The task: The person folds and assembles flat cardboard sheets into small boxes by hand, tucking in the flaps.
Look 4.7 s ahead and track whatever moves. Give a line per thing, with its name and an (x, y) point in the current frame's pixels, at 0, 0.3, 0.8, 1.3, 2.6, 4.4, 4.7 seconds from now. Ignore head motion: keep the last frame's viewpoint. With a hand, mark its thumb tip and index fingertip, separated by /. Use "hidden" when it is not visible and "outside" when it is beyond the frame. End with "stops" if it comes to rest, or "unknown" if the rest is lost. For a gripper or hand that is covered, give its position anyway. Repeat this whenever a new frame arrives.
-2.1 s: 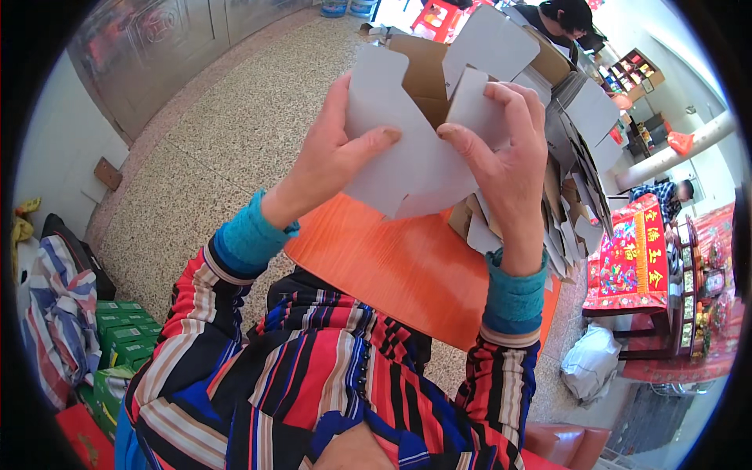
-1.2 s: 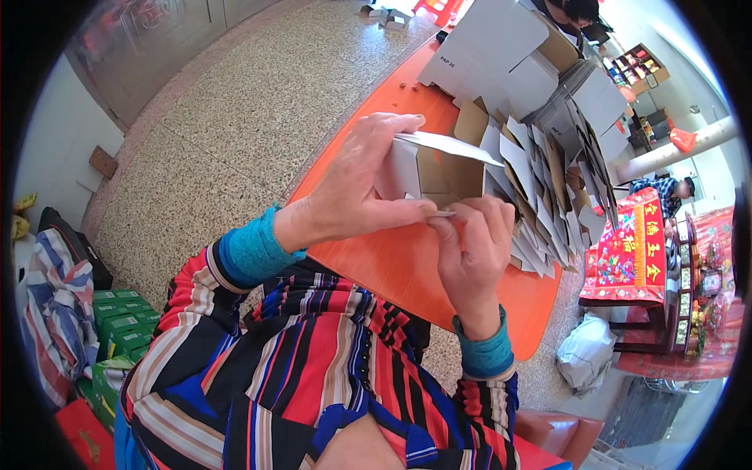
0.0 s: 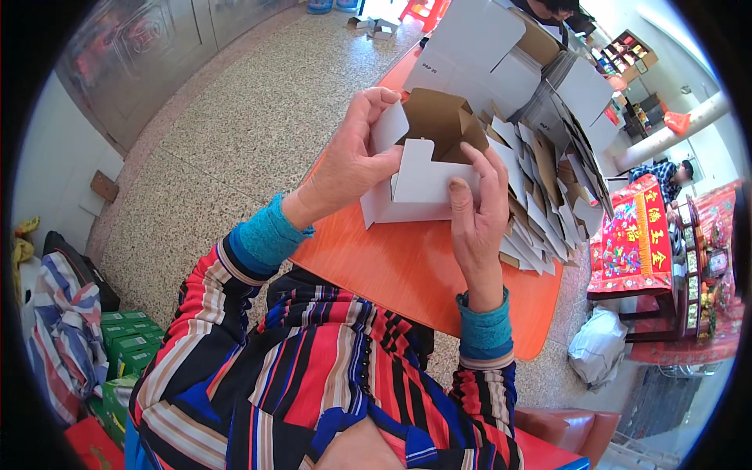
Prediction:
small white cardboard box: (425, 162) (424, 163) (412, 163) (412, 163) (419, 172) stops
left hand: (399, 153)/(401, 102) (392, 157)/(409, 113) (368, 152)/(397, 111) (361, 156)/(399, 113) (386, 160)/(425, 121) (391, 163)/(424, 123) (391, 171)/(420, 129)
right hand: (449, 180)/(460, 154) (451, 181)/(463, 148) (449, 186)/(473, 144) (434, 186)/(439, 159) (466, 201)/(477, 174) (465, 186)/(464, 162) (467, 185)/(467, 158)

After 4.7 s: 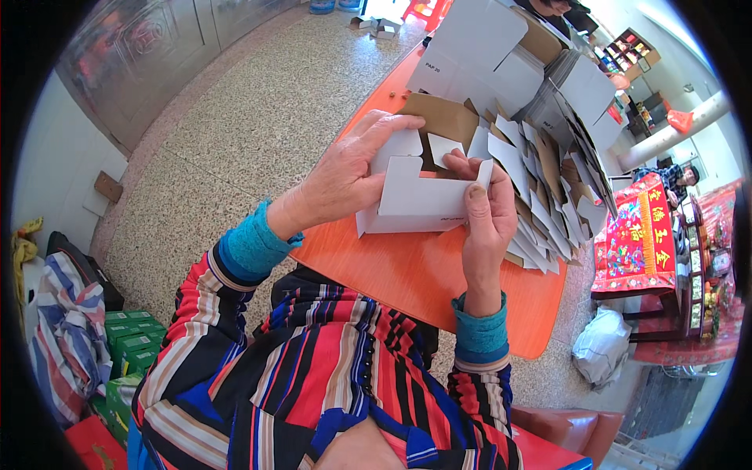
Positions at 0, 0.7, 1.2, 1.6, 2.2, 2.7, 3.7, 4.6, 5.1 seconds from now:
small white cardboard box: (423, 176) (421, 177) (424, 187) (425, 190) (415, 191) (413, 193) (409, 199) (407, 183) (401, 181)
left hand: (395, 170)/(424, 128) (393, 174)/(419, 136) (396, 181)/(419, 125) (385, 181)/(390, 120) (388, 175)/(386, 123) (393, 178)/(411, 129) (406, 210)/(421, 153) (391, 221)/(420, 158) (376, 216)/(411, 143)
right hand: (471, 185)/(471, 157) (466, 183)/(460, 156) (472, 175)/(463, 142) (479, 178)/(482, 147) (459, 189)/(467, 147) (439, 203)/(453, 161) (440, 210)/(431, 175) (388, 233)/(425, 160) (376, 230)/(421, 159)

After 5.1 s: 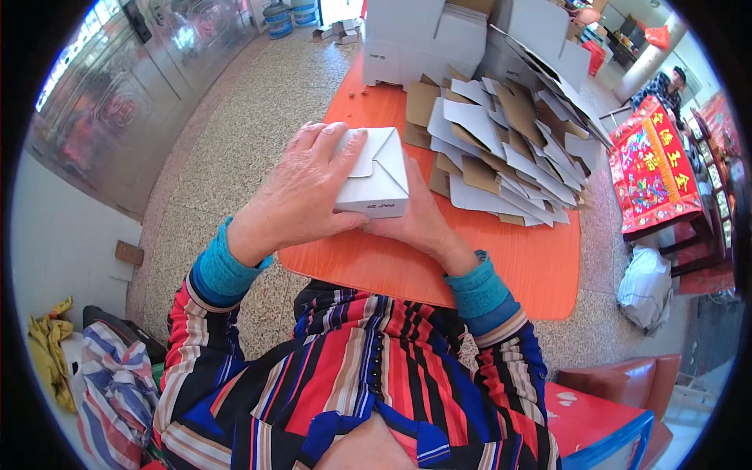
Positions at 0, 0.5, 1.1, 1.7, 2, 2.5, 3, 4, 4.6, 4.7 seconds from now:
small white cardboard box: (368, 173) (362, 172) (359, 174) (367, 173) (373, 175) (381, 181) (384, 176) (398, 180) (391, 188) (390, 186)
left hand: (352, 213)/(361, 134) (350, 212)/(358, 137) (354, 213)/(359, 140) (361, 213)/(366, 142) (369, 214)/(371, 140) (377, 223)/(375, 152) (385, 214)/(379, 141) (397, 219)/(399, 145) (382, 226)/(385, 176) (383, 228)/(388, 176)
right hand: (360, 226)/(385, 146) (354, 224)/(384, 140) (352, 226)/(383, 142) (354, 225)/(391, 134) (381, 222)/(399, 142) (539, 224)/(588, 117) (520, 203)/(561, 81) (433, 217)/(453, 128) (403, 230)/(404, 156) (404, 229)/(405, 153)

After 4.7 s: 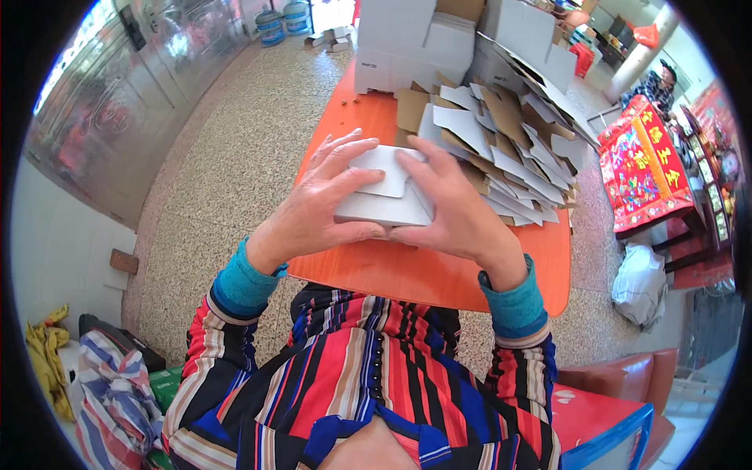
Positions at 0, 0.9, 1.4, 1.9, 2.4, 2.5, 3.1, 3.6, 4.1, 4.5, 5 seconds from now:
small white cardboard box: (383, 189) (435, 262) (512, 296) (561, 310) (579, 320) (584, 323) (564, 314) (588, 285) (581, 269) (586, 282) (596, 337)
left hand: (377, 229)/(381, 179) (382, 301)/(415, 221) (473, 324)/(515, 260) (500, 342)/(547, 265) (516, 326)/(562, 253) (519, 325)/(571, 253) (517, 307)/(588, 230) (543, 317)/(593, 219) (543, 309)/(574, 227) (552, 316)/(581, 241) (562, 354)/(602, 299)
right hand: (397, 229)/(397, 158) (437, 317)/(471, 238) (498, 344)/(538, 281) (565, 352)/(594, 305) (586, 326)/(582, 295) (582, 315)/(576, 280) (532, 328)/(528, 296) (554, 320)/(554, 292) (571, 321)/(570, 293) (583, 321)/(580, 298) (579, 363)/(585, 340)

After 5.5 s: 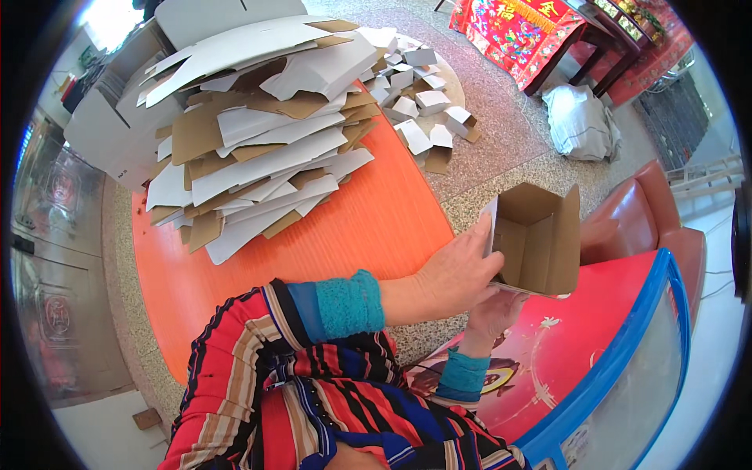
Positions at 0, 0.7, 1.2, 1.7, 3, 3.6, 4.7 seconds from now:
small white cardboard box: (529, 241) (384, 276) (287, 290) (337, 295) (502, 138) hidden hidden
creased white cardboard box blank: (320, 68) (320, 68) (320, 68) (320, 68) (320, 68) (320, 68) (327, 31)
flat white cardboard sheet: (241, 51) (241, 51) (241, 51) (241, 51) (240, 46) (220, 56) (147, 73)
left hand: (488, 284)/(494, 256) (332, 324)/(324, 319) (264, 346)/(251, 336) (299, 346)/(285, 336) (221, 84)/(213, 57) (193, 102)/(198, 77) (137, 133)/(135, 105)
right hand: (521, 296)/(526, 267) (417, 312)/(439, 253) (336, 327)/(348, 246) (351, 375)/(372, 287) (487, 176)/(524, 151) (429, 80)/(449, 73) (431, 10)/(430, 6)

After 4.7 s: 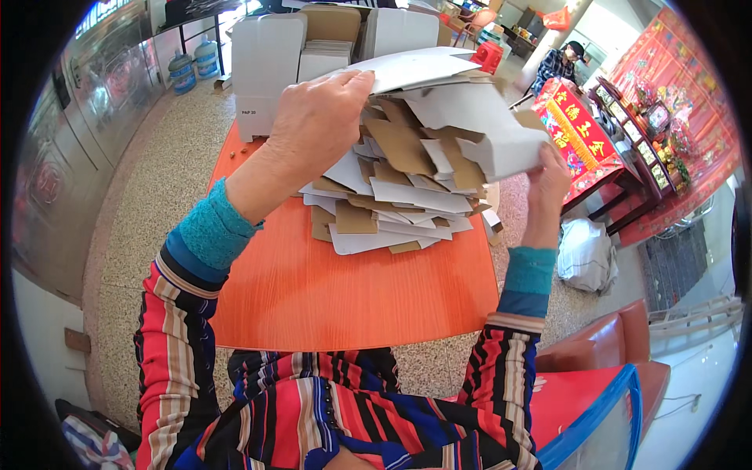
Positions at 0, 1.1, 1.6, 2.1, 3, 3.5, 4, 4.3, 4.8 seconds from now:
creased white cardboard box blank: (484, 127) (330, 105) (210, 209) (203, 226) (187, 221) (194, 223) (226, 190) (251, 203) (253, 219)
flat white cardboard sheet: (394, 68) hidden (362, 135) stops
left hand: (350, 101)/(362, 78) (289, 203)/(295, 162) (173, 249)/(188, 241) (160, 254)/(154, 237) (195, 294)/(170, 260) (173, 288)/(153, 276) (201, 254)/(188, 244) (228, 245)/(227, 242) (244, 272)/(229, 278)
right hand: (545, 147)/(543, 141) (486, 131)/(473, 125) (260, 228)/(260, 229) (251, 232)/(252, 236) (208, 238)/(213, 241) (229, 251)/(224, 236) (243, 249)/(232, 229) (254, 276)/(246, 262) (279, 255)/(264, 223)

